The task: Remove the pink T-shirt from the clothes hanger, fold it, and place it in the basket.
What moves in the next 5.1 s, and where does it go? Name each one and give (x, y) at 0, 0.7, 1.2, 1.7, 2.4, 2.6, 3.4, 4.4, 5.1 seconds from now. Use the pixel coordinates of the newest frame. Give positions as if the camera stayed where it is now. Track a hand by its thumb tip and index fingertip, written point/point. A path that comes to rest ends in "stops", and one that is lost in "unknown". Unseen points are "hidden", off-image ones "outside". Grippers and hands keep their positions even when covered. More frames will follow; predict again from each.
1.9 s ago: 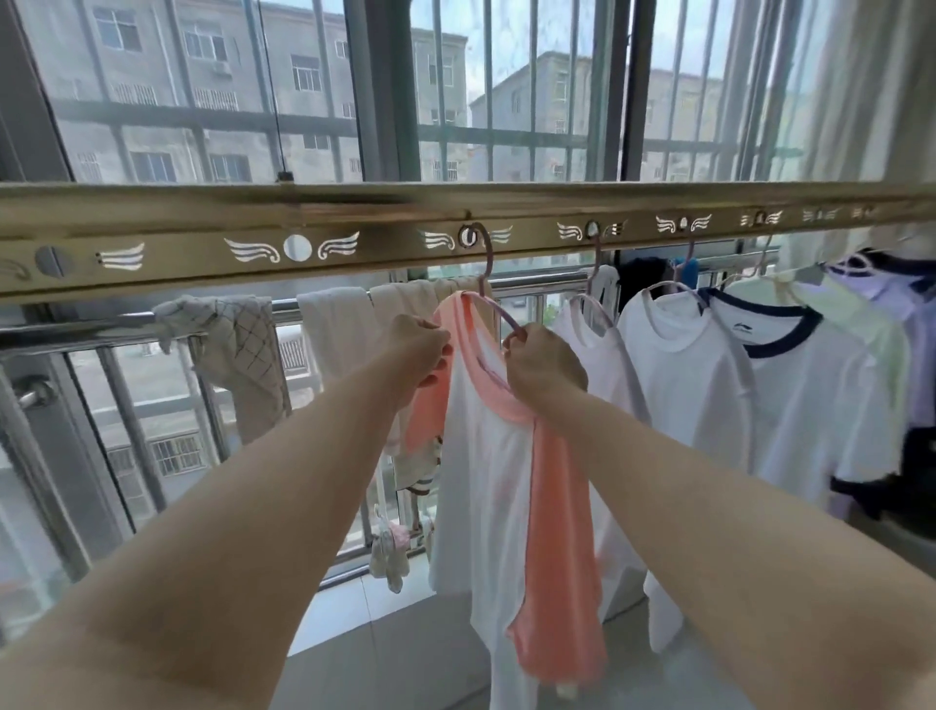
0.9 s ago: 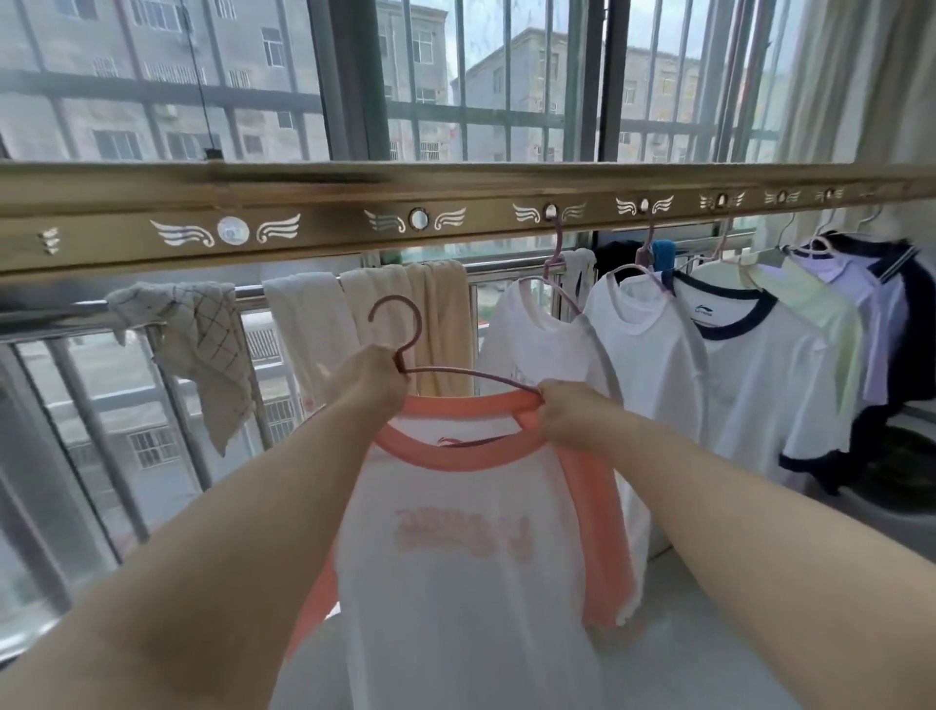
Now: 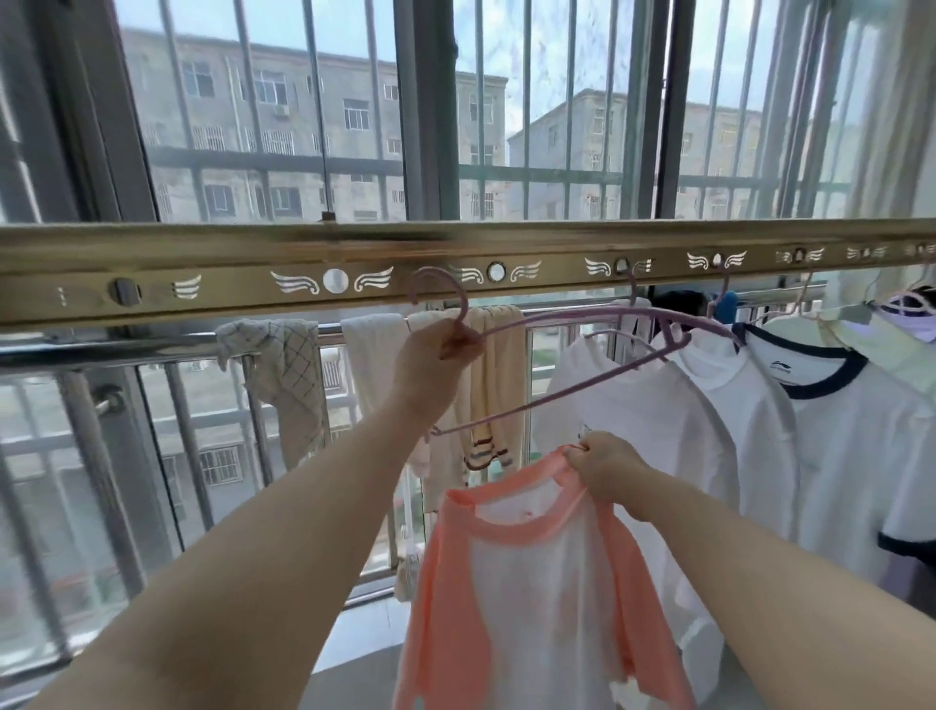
pink and white T-shirt: (529, 600) (548, 578) (506, 560) (604, 591) (839, 687) (884, 704) outside outside outside
purple plastic clothes hanger: (505, 359) (410, 366) (393, 380) (384, 376) (384, 376) (384, 376) hidden hidden hidden
left hand: (481, 351)/(481, 346) (378, 340)/(383, 341) (354, 353)/(351, 337) (507, 501)/(495, 500) (662, 496)/(652, 502) (707, 483)/(710, 488) outside outside outside
right hand: (569, 446)/(581, 468) (536, 446)/(540, 468) (515, 428)/(514, 448) (567, 443)/(577, 450) (894, 500)/(902, 496) outside outside outside outside

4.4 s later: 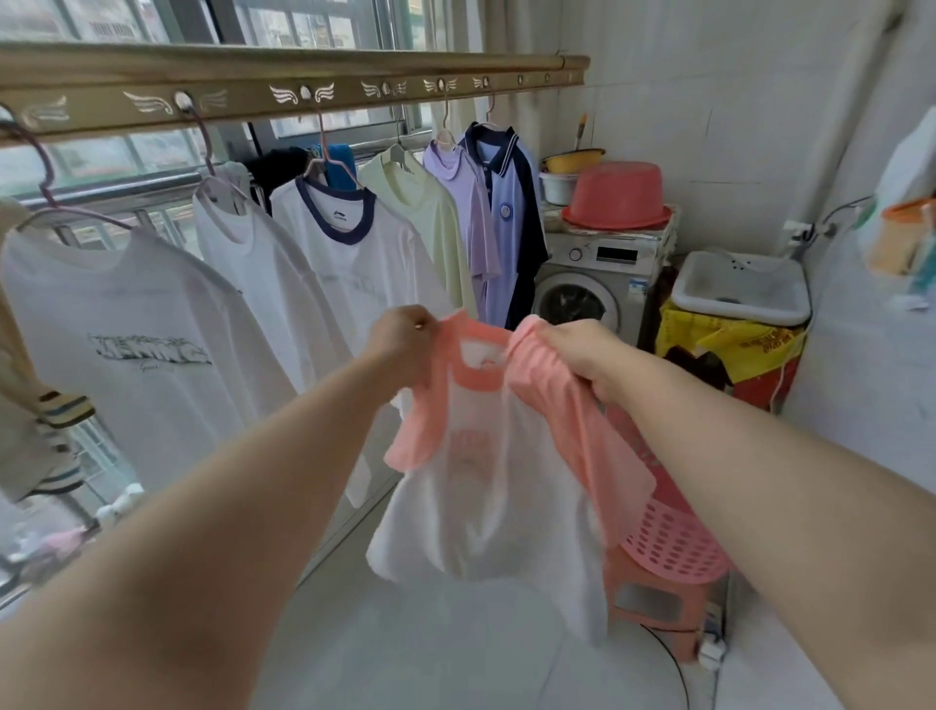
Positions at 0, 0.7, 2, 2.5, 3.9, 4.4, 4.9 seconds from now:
pink and white T-shirt: (500, 468) (517, 455) (525, 441) (534, 417) (509, 422) (510, 406) (525, 385)
left hand: (426, 327)/(440, 338) (534, 352)/(536, 313) (455, 402)/(451, 367) (414, 363)/(434, 374) (400, 336)/(397, 334) (379, 332)/(383, 337) (384, 322)/(385, 322)
right hand: (536, 319)/(533, 340) (527, 280)/(507, 315) (536, 327)/(546, 339) (515, 312)/(550, 320) (612, 322)/(604, 317) (636, 269)/(611, 252) (617, 242)/(608, 230)

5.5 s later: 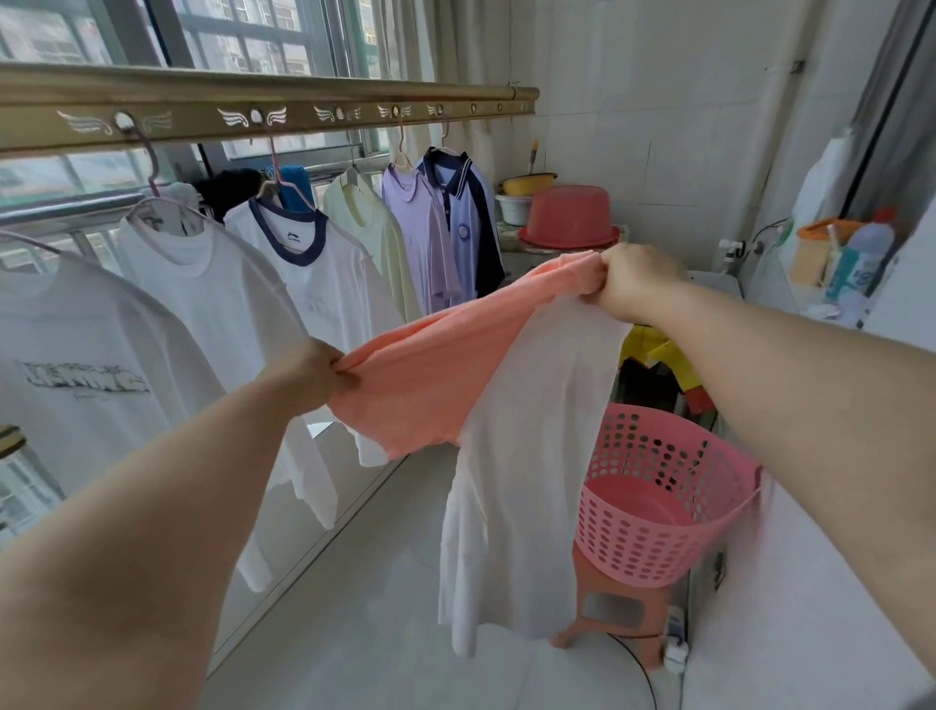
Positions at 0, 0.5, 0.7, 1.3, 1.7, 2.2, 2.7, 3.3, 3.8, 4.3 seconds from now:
pink and white T-shirt: (497, 410) (513, 378) (520, 378) (565, 360) (632, 267) (614, 508) (625, 531) (648, 492) (675, 437) (627, 377)
left hand: (346, 376)/(342, 386) (357, 345)/(367, 348) (368, 348)/(378, 352) (464, 297)/(466, 285) (524, 246)/(534, 236) (516, 465)/(529, 469) (595, 472)/(600, 487) (682, 451)/(678, 468) (639, 459)/(641, 437) (608, 300)/(614, 314)
right hand: (579, 291)/(588, 275) (561, 252)/(591, 267) (577, 248)/(591, 261) (686, 257)/(688, 253) (764, 220)/(760, 226) (742, 539)/(751, 543) (726, 538)/(728, 539) (689, 477)/(696, 473) (709, 419)/(705, 419) (654, 343)/(678, 338)

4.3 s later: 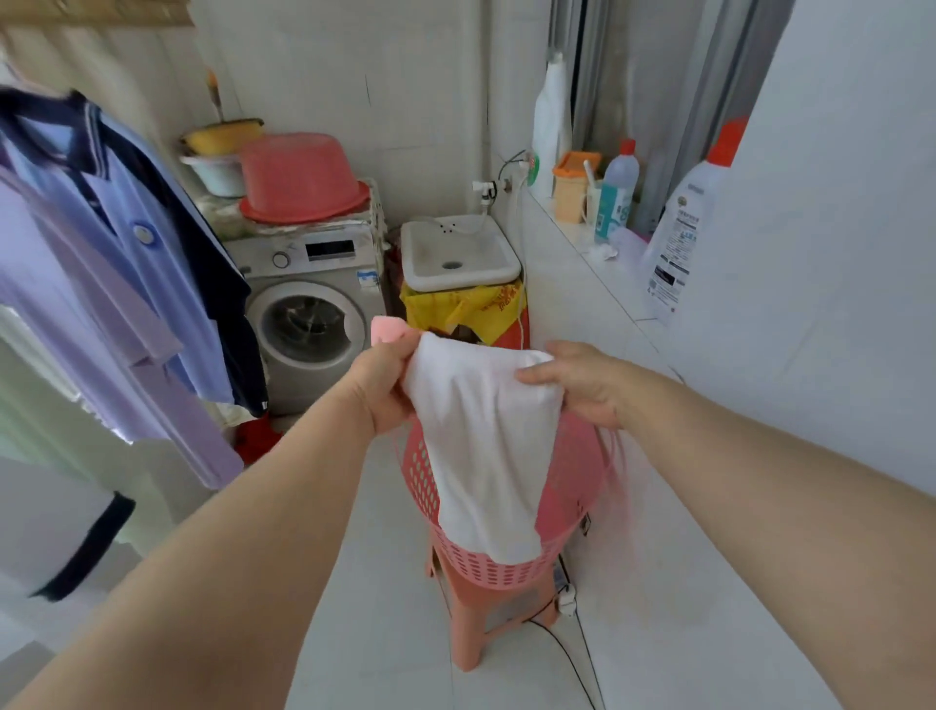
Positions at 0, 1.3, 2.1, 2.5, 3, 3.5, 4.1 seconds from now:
pink and white T-shirt: (486, 432) (349, 386) (410, 365) (358, 346) (306, 383) (182, 481) (177, 506)
left hand: (422, 328)/(433, 341) (348, 325)/(301, 290) (342, 251)/(352, 248) (353, 274)/(278, 216) (308, 338)/(265, 319) (231, 385)/(201, 362) (121, 479)/(82, 440)
right hand: (510, 381)/(522, 351) (335, 261)/(374, 255) (322, 316)/(300, 279) (346, 269)/(293, 217) (324, 308)/(276, 262) (326, 441)/(321, 431) (314, 427)/(316, 443)

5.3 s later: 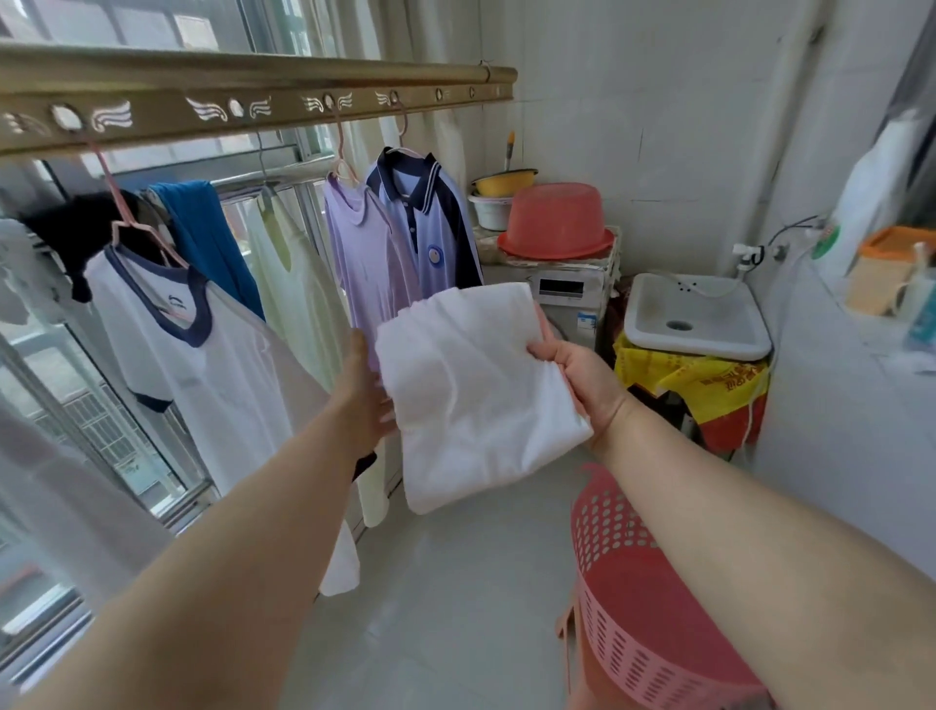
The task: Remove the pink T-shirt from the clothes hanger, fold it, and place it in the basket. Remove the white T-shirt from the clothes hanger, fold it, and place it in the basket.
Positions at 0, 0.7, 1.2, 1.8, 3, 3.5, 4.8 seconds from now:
pink and white T-shirt: (480, 392) (478, 411) (470, 400) (560, 421) (674, 545) (659, 555) hidden
left hand: (361, 325)/(412, 365) (414, 338)/(415, 348) (392, 333)/(416, 351) (530, 396)/(520, 393) (632, 499)/(632, 501) (573, 458)/(582, 462) (214, 637)/(220, 643)
right hand: (522, 350)/(506, 309) (495, 365)/(515, 372) (517, 350)/(509, 366) (599, 383)/(595, 395) (721, 546)/(723, 555) (630, 505)/(622, 513) (216, 540)/(210, 553)

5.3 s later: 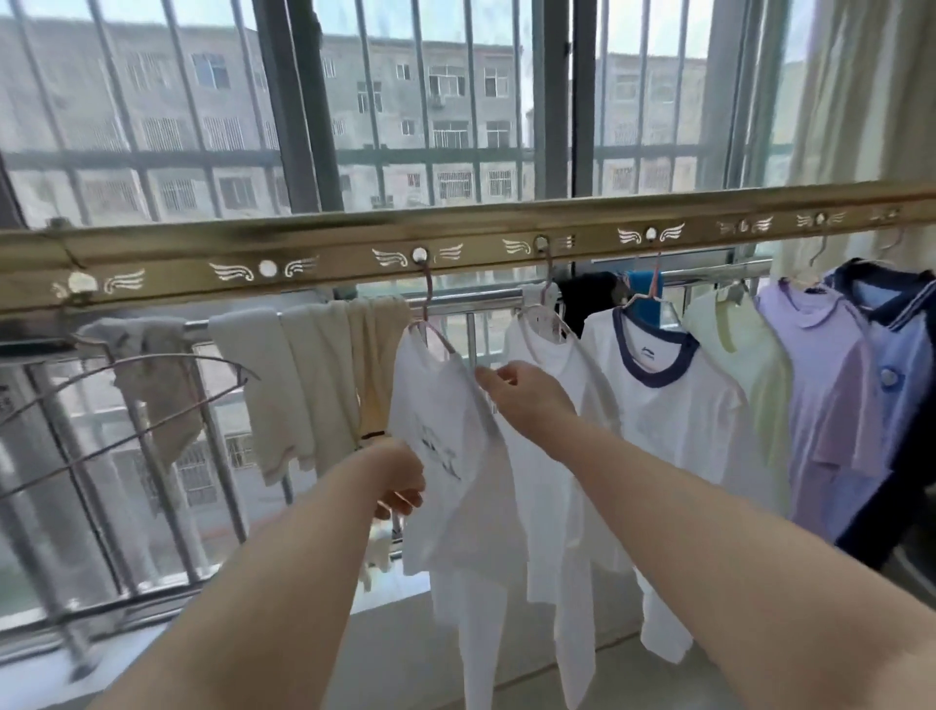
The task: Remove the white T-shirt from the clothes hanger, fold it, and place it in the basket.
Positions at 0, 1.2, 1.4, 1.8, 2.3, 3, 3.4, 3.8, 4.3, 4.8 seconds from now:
white T-shirt with printed lettering: (456, 468) (457, 505) (452, 566) (409, 611) (407, 572) (421, 603) (432, 625) (401, 624) (387, 632) (466, 663)
purple plastic clothes hanger: (429, 331) (430, 371) (420, 427) (386, 468) (350, 459) (343, 432) (241, 454) (183, 492) (133, 584) (149, 586)
left hand: (418, 482)/(420, 492) (412, 361)/(415, 348) (411, 424)/(412, 428) (372, 457)/(375, 461) (329, 454)/(333, 452) (318, 412)/(328, 414) (209, 442)/(218, 443) (140, 483)/(149, 486) (96, 587)/(57, 575) (396, 598)/(380, 620)
right hand: (476, 365)/(490, 385) (467, 378)/(466, 386) (473, 426)/(474, 429) (474, 473)/(475, 474) (493, 480)/(476, 469) (426, 469)/(438, 473) (389, 497)/(400, 502) (359, 498)/(377, 504) (372, 483)/(374, 492) (418, 486)/(420, 494)

